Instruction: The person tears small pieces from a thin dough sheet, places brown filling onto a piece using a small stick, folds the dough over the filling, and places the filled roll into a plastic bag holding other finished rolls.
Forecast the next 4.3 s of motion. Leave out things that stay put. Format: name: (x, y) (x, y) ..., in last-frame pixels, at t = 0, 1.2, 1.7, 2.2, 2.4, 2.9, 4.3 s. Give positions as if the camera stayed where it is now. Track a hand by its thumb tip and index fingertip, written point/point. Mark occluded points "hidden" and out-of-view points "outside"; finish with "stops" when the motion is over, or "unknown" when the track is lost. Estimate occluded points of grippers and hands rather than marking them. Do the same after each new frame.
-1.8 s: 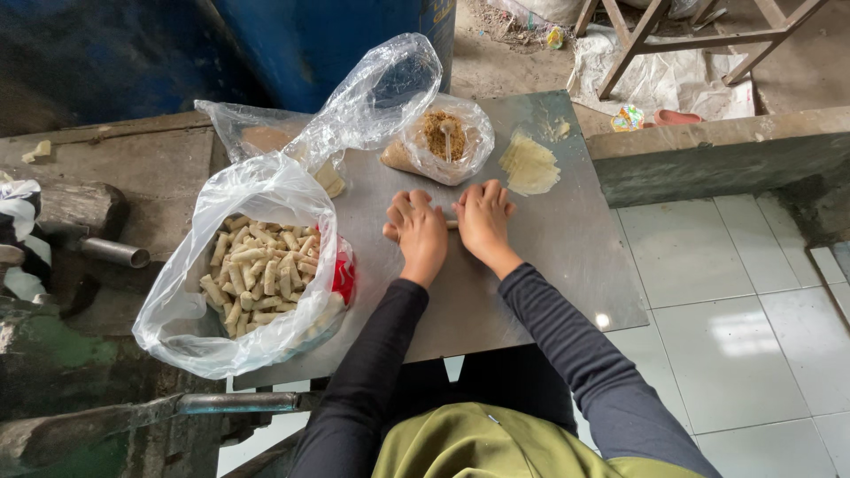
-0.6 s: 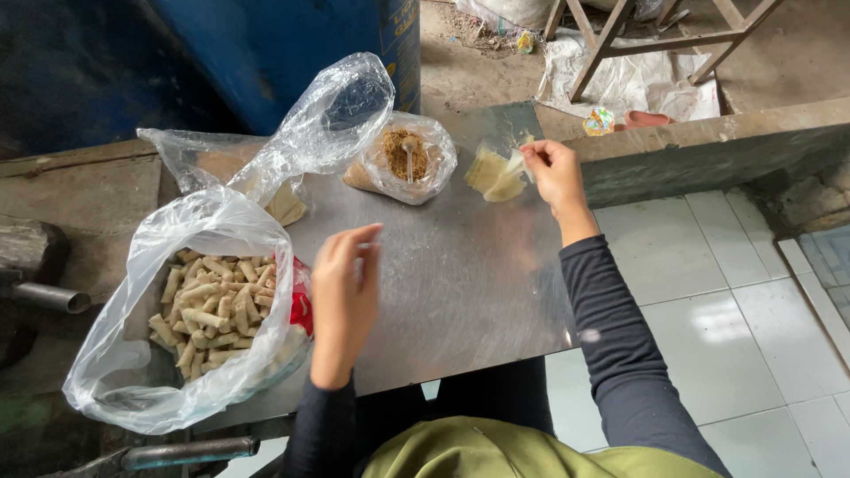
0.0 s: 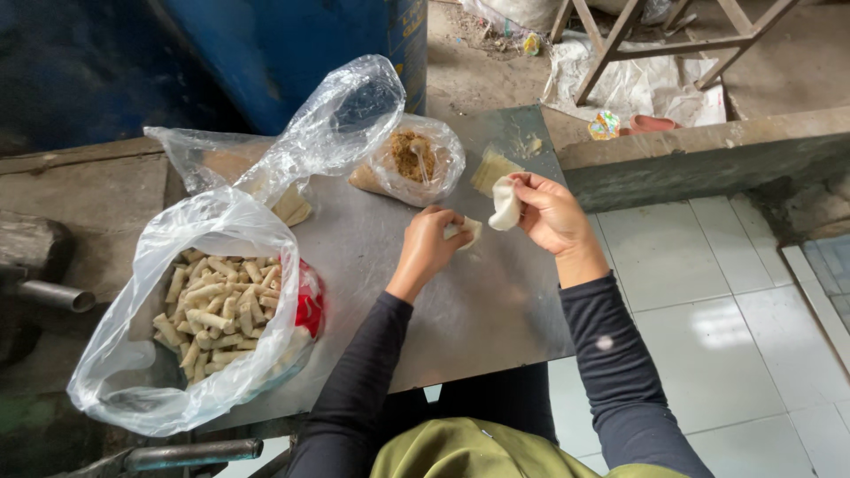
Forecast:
thin dough wrapper piece: (466, 232) (416, 271) (422, 270) stops
thin dough wrapper piece: (503, 204) (467, 253) stops
small clear plastic spoon: (420, 162) (421, 158) (419, 145) (440, 156) (441, 156) (446, 230) (415, 161)
left hand: (470, 235)/(459, 224) (397, 285)/(381, 267) (406, 285)/(389, 276) (402, 269)/(392, 264) (399, 271)/(390, 265) (396, 272)/(390, 263) (412, 271)/(405, 262)
right hand: (519, 182)/(511, 179) (429, 194)/(420, 173) (421, 142)/(421, 138) (458, 140)/(450, 149) (467, 139)/(456, 147) (489, 216)/(478, 219) (419, 181)/(428, 153)

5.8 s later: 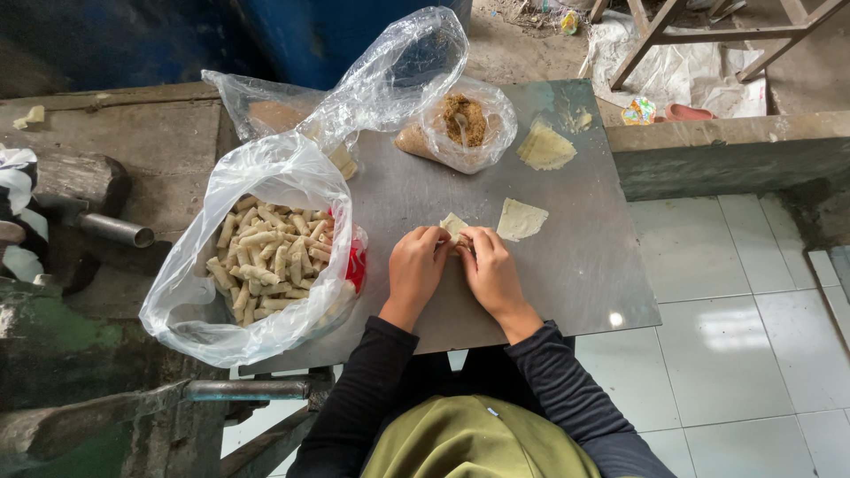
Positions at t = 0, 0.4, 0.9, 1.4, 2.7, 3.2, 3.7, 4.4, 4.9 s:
thin dough wrapper piece: (453, 228) (453, 228) (450, 226) (448, 225) (450, 214) (443, 206) (436, 197) hidden hidden
thin dough wrapper piece: (521, 219) (521, 219) (521, 219) (521, 219) (521, 219) (512, 221) (464, 218) (472, 228) (474, 226)
left hand: (448, 241)/(444, 237) (447, 254)/(446, 243) (446, 239)/(441, 237) (443, 239)/(441, 236) (440, 216)/(435, 213) (447, 184)/(443, 192) (435, 203)/(431, 200) (455, 236)/(434, 229) (452, 229)/(444, 220)
right hand: (462, 247)/(463, 231) (456, 253)/(453, 237) (455, 238)/(454, 234) (456, 235)/(459, 230) (456, 211)/(459, 207) (489, 220)/(501, 208) (458, 222)/(462, 220) (463, 153)/(459, 138) (489, 98)/(482, 105)

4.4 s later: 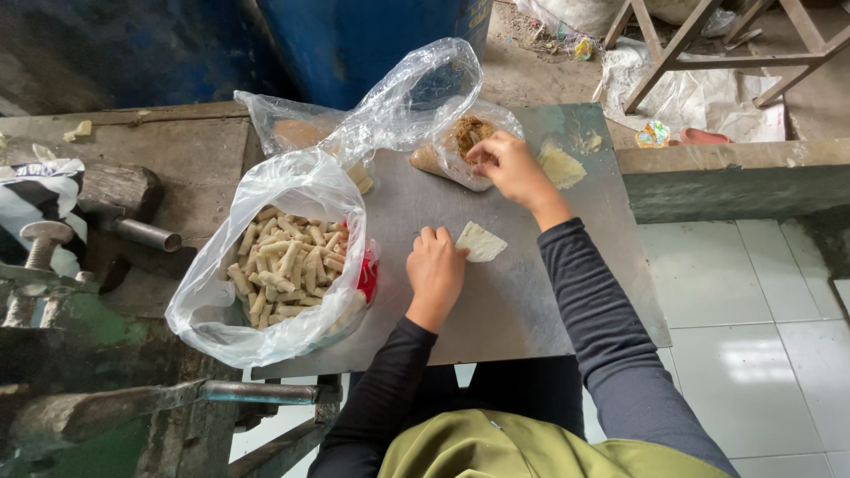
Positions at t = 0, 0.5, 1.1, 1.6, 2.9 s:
small clear plastic spoon: (474, 142) (485, 136) (520, 163) (488, 247) (479, 147)
left hand: (466, 252)/(445, 244) (463, 244)/(456, 235) (453, 252)/(447, 238) (455, 250)/(448, 237) (469, 261)/(466, 252)
right hand: (475, 172)/(472, 157) (501, 120)/(495, 126) (558, 153)/(541, 154) (517, 250)/(509, 246) (501, 252)/(504, 248)

